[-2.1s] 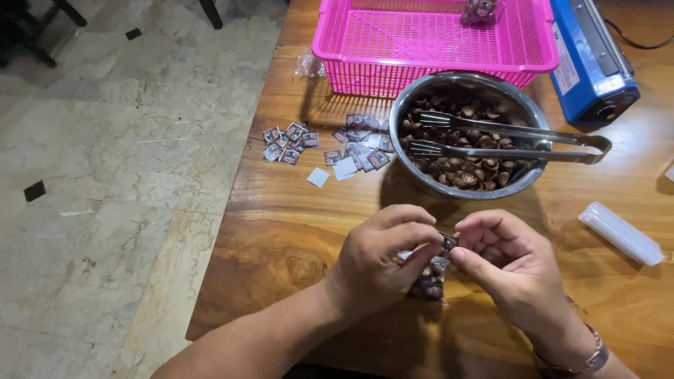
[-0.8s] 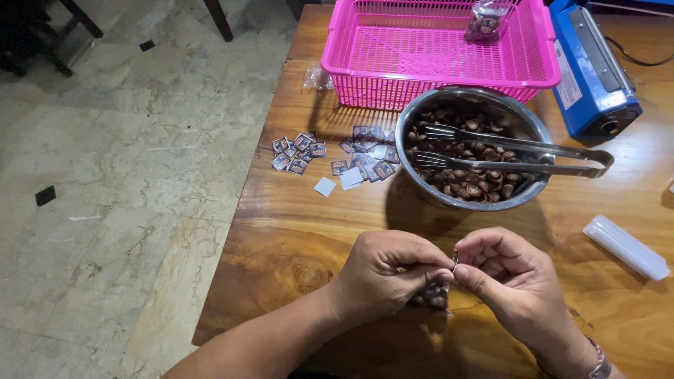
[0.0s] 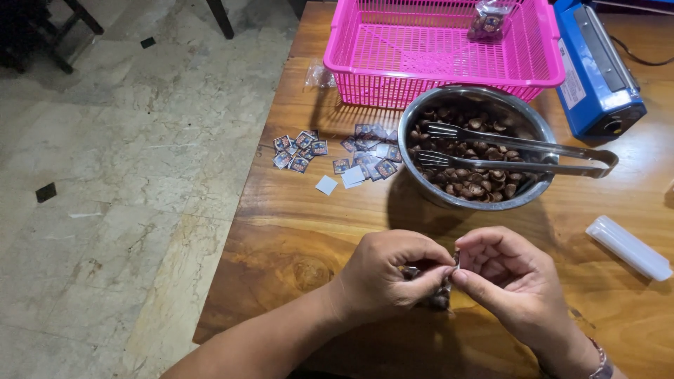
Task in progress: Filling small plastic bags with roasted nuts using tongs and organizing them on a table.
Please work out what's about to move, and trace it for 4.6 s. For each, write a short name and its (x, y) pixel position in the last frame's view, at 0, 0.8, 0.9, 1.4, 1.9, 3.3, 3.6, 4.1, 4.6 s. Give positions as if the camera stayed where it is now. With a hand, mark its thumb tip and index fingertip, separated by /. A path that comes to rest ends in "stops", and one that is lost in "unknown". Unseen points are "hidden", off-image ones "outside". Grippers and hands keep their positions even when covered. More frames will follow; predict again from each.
small filled bag of nuts: (435, 295) (435, 295) (435, 295) (435, 295) (425, 279) (447, 265) (440, 277) (423, 299) (496, 114)
small dark printed sticker: (456, 259) (435, 235) (444, 242) (456, 251) (439, 278) (450, 264) (444, 283) (428, 307) hidden
left hand: (451, 269)/(450, 267) (422, 237)/(424, 239) (429, 248)/(433, 249) (444, 267)/(442, 272) (423, 251)/(424, 248) (426, 255)/(432, 255) (432, 267)/(439, 257) (425, 276)/(433, 260) (421, 257)/(429, 254)
right hand: (453, 277)/(459, 249) (503, 236)/(502, 228) (475, 254)/(468, 241) (465, 253)/(462, 251) (453, 275)/(440, 270) (440, 277)/(453, 247) (455, 262)/(442, 255) (445, 288)/(442, 292) (554, 120)/(539, 133)

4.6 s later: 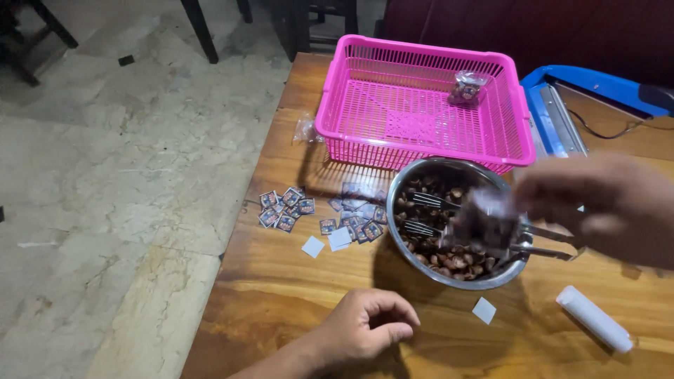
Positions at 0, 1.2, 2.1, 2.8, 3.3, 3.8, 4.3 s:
small filled bag of nuts: (484, 223) (435, 81) stops
white square sticker backing: (484, 310) (484, 310) hidden (471, 338) (475, 341) (387, 285) (300, 230)
white square sticker backing: (313, 246) (313, 246) (313, 246) (323, 242) (319, 240) (312, 226) (300, 237)
left hand: (408, 330)/(416, 327) (413, 324)/(413, 326) (388, 311)/(396, 312) (319, 248)/(315, 244) (309, 247)/(314, 244) (307, 230)/(310, 225) (288, 206)/(294, 200)
right hand: (530, 210)/(518, 221) (450, 70)/(449, 63) (480, 321)/(469, 294) (471, 345)/(469, 340) (470, 347)/(461, 332) (378, 312)/(382, 316) (313, 250)/(301, 236)

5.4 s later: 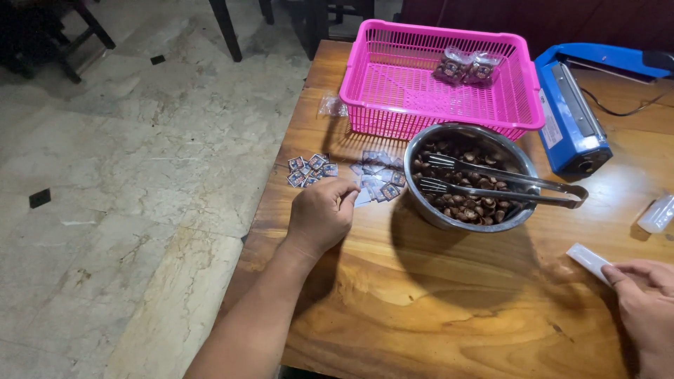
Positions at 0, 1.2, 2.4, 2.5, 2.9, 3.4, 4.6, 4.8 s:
small clear plastic bag: (596, 265) (620, 274) (417, 256) (412, 261) (410, 255) (417, 253) (428, 267) (431, 269)
left hand: (352, 194)/(358, 195) (406, 250)/(405, 244) (378, 250)/(388, 249) (372, 250)/(391, 248) (379, 256)/(387, 247) (367, 255)/(380, 242) (417, 280)/(421, 275) (425, 275)/(425, 269)
right hand: (608, 264)/(615, 267) (660, 277)/(618, 280) (451, 269)/(457, 263) (450, 269)/(456, 263) (462, 255)/(459, 247) (450, 260)/(456, 248) (435, 268)/(444, 270) (440, 273)/(444, 277)

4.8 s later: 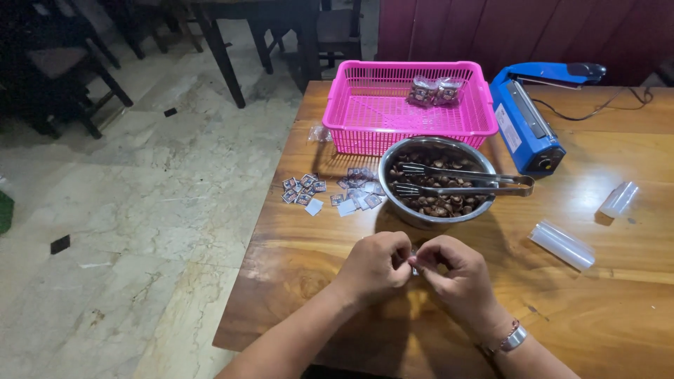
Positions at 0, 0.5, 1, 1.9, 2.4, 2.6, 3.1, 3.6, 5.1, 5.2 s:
small clear plastic bag: (414, 264) (411, 243) (408, 250) (407, 247) (419, 248) (415, 254) (414, 257) (404, 254) (412, 305) (408, 306)
left hand: (405, 265)/(404, 260) (410, 248)/(409, 249) (405, 258)/(401, 264) (399, 255)/(393, 253) (410, 264)/(413, 254) (405, 264)/(413, 250) (394, 259)/(397, 253) (388, 253)/(399, 231) (394, 284)/(397, 274) (390, 285)/(392, 274)
right hand: (415, 260)/(418, 262) (416, 266)/(416, 262) (417, 272)/(428, 270) (409, 268)/(420, 263) (415, 258)/(423, 256) (413, 256)/(427, 254) (422, 264)/(427, 260) (422, 267)/(416, 254) (437, 282)/(432, 285) (433, 285)/(431, 289)

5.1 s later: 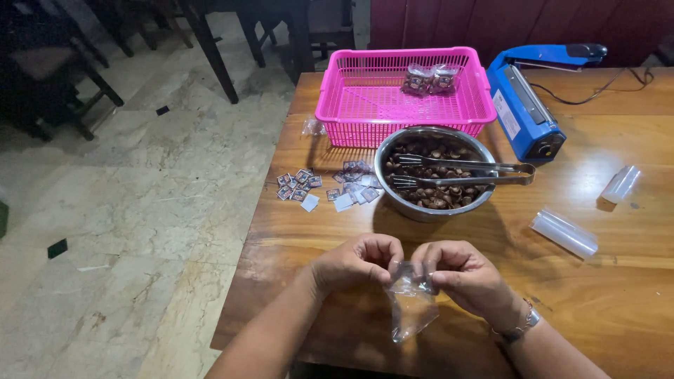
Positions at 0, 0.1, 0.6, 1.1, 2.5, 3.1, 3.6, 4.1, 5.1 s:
small clear plastic bag: (411, 302) (407, 303) (404, 303) (395, 307) (389, 258) (384, 247) (383, 238) (391, 232) (387, 228)
left hand: (392, 281)/(395, 270) (388, 283)/(390, 271) (397, 281)/(400, 280) (386, 288)/(393, 280) (395, 285)/(412, 220) (400, 262)/(407, 241) (396, 261)/(404, 224) (413, 253)/(394, 222) (409, 247)/(389, 220)
right hand: (436, 278)/(431, 281) (432, 281)/(430, 284) (429, 276)/(422, 281) (424, 292)/(430, 299) (398, 276)/(410, 277) (404, 269)/(407, 266) (410, 263)/(408, 265) (461, 173)/(460, 144) (460, 176)/(453, 165)

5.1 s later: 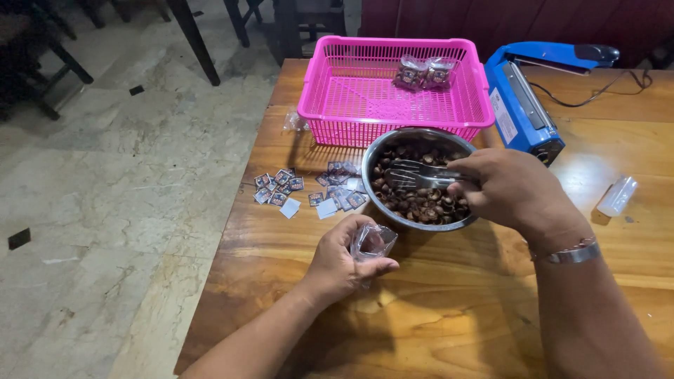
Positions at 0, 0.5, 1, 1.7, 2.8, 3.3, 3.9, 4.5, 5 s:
small clear plastic bag: (373, 243) (369, 244) (373, 245) (369, 244) (357, 240) (367, 241) (360, 234) (365, 239) (366, 238)
metal tongs: (451, 179) (452, 213) (467, 176) (451, 187) (446, 214) (452, 192) (464, 177) (440, 206) (451, 199)
left hand: (396, 266)/(375, 234) (396, 265)/(381, 234) (394, 267)/(377, 238) (391, 265)/(374, 236) (386, 256)/(369, 229) (388, 258)/(369, 234) (383, 250)/(362, 227) (386, 256)/(369, 227) (388, 257)/(365, 233)
right hand: (455, 189)/(447, 175) (456, 235)/(434, 202) (465, 190)/(470, 166) (451, 195)/(457, 196) (453, 230)/(431, 200) (447, 204)/(459, 206) (470, 187)/(465, 179) (444, 223)/(426, 190) (448, 209)/(443, 191)

